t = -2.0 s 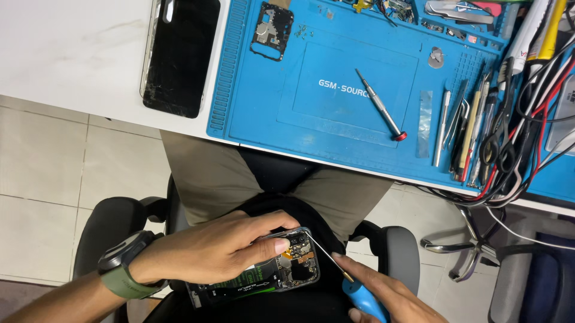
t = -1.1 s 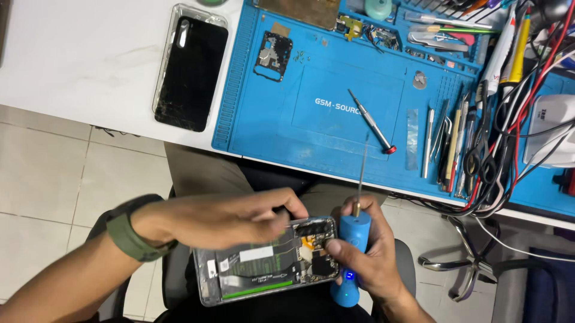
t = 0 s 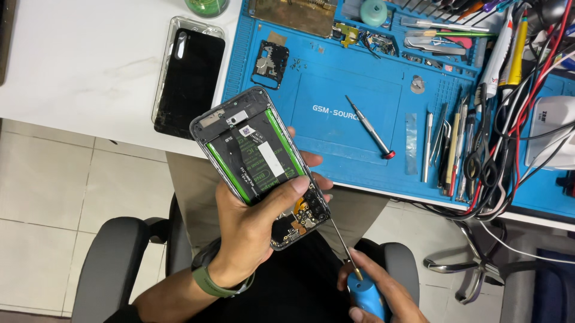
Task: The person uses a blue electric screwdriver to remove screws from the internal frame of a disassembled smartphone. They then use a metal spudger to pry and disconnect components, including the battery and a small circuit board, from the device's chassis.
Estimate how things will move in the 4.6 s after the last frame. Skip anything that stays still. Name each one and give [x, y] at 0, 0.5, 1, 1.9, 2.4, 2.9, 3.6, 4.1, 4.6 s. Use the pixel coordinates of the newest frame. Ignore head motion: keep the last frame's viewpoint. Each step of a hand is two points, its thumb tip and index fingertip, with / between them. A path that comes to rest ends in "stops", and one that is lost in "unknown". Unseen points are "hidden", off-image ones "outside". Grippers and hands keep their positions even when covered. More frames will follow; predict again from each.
opened smartphone with exposed battery: [261, 168] [264, 170] [264, 167] [263, 167] [262, 165] [266, 171] [271, 185] stops
left hand: [304, 185]/[295, 138] [307, 190]/[303, 145] [306, 188]/[304, 143] [305, 188]/[302, 143] [304, 185]/[301, 140] [309, 193]/[306, 147] [315, 208]/[315, 167] [311, 210]/[307, 163] [313, 209]/[312, 163]

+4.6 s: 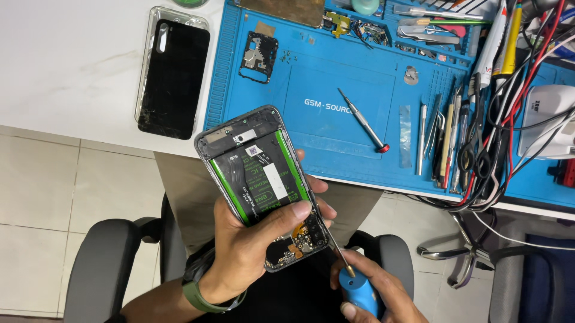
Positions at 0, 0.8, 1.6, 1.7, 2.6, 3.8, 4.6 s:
opened smartphone with exposed battery: [261, 188] [268, 197] [270, 198] [270, 199] [263, 196] [264, 198] [275, 204]
left hand: [306, 210]/[304, 162] [310, 219]/[312, 177] [311, 218]/[312, 173] [310, 220]/[312, 175] [306, 213]/[302, 173] [306, 216]/[304, 174] [316, 223]/[319, 190]

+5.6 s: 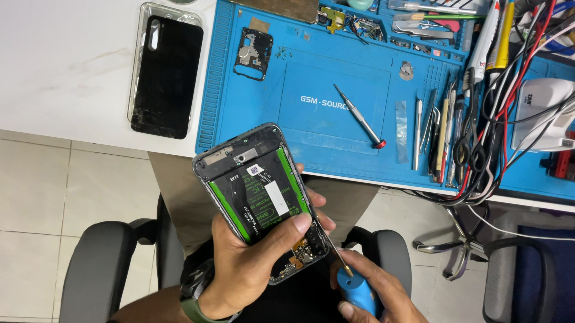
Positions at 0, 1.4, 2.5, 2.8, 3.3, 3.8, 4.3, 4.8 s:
opened smartphone with exposed battery: [261, 203] [274, 216] [280, 242] [287, 226] [291, 224] [291, 216] [294, 218] [300, 223]
blue electric screwdriver: [355, 289] [354, 285] [373, 247] [366, 269] [358, 258] [353, 252] [354, 246] [358, 252]
left hand: [306, 221]/[305, 188] [314, 237]/[318, 197] [323, 267]/[330, 219] [327, 250]/[334, 204] [328, 246]/[338, 206] [329, 237]/[336, 197] [332, 240]/[340, 199] [335, 244]/[343, 202]
right hand: [343, 308]/[339, 255] [342, 302]/[345, 251] [359, 260]/[369, 207] [351, 291]/[360, 229] [343, 277]/[348, 217] [336, 269]/[339, 208] [338, 262]/[340, 205] [342, 269]/[344, 211]

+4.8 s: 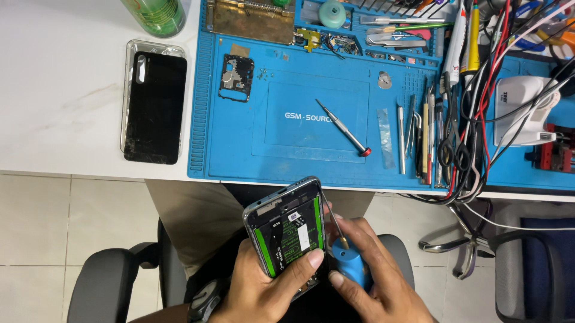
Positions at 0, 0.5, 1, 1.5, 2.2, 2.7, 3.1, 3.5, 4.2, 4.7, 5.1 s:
opened smartphone with exposed battery: [286, 240] [286, 249] [286, 272] [291, 293] [290, 282] [287, 280] [289, 284] [292, 286] [292, 273] [292, 173] [269, 150]
blue electric screwdriver: [349, 262] [354, 266] [399, 280] [423, 269] [406, 296] [408, 297] [405, 291] [400, 285] [389, 275] [338, 215] [319, 237]
left hand: [320, 257]/[326, 215] [316, 268]/[330, 234] [303, 304]/[332, 264] outside/[310, 313] [300, 321]/outside [298, 321]/outside outside outside [301, 306]/[306, 322] [234, 164]/[303, 145] [205, 139]/[301, 113]
right hand: [334, 279]/[332, 222] [340, 283]/[338, 224] [384, 295]/[360, 239] [406, 281]/[396, 222] [397, 321]/[373, 252] [403, 322]/[379, 254] [399, 305]/[374, 248] [392, 303]/[365, 241] [384, 297]/[352, 230] [329, 235]/[315, 166] [312, 257]/[299, 194]

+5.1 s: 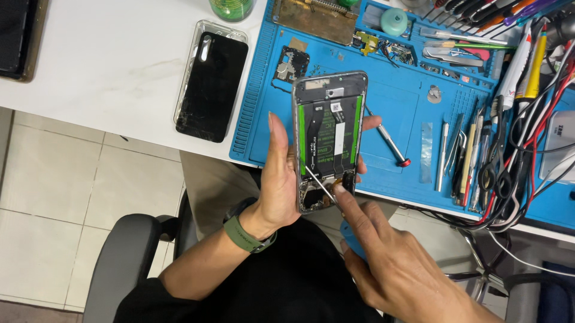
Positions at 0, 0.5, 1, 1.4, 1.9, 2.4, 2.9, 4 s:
opened smartphone with exposed battery: [328, 143] [293, 113] [285, 111] [271, 114] [272, 139] [279, 180] [274, 181] [275, 199]
blue electric screwdriver: [354, 238] [335, 260] [340, 263] [342, 263] [344, 261] [346, 259] [349, 253] [351, 246]
left hand: [272, 121]/[363, 113] [242, 106]/[322, 71] [229, 115]/[310, 67] [219, 137]/[285, 70] [228, 200]/[273, 93] [256, 248]/[289, 128] [249, 250]/[288, 133] [255, 267]/[271, 140]
right hand: [343, 256]/[341, 192] [328, 279]/[323, 220] [330, 280]/[327, 220] [332, 278]/[330, 218] [334, 276]/[334, 218] [336, 273]/[337, 213] [338, 266]/[338, 206] [339, 258]/[343, 199]

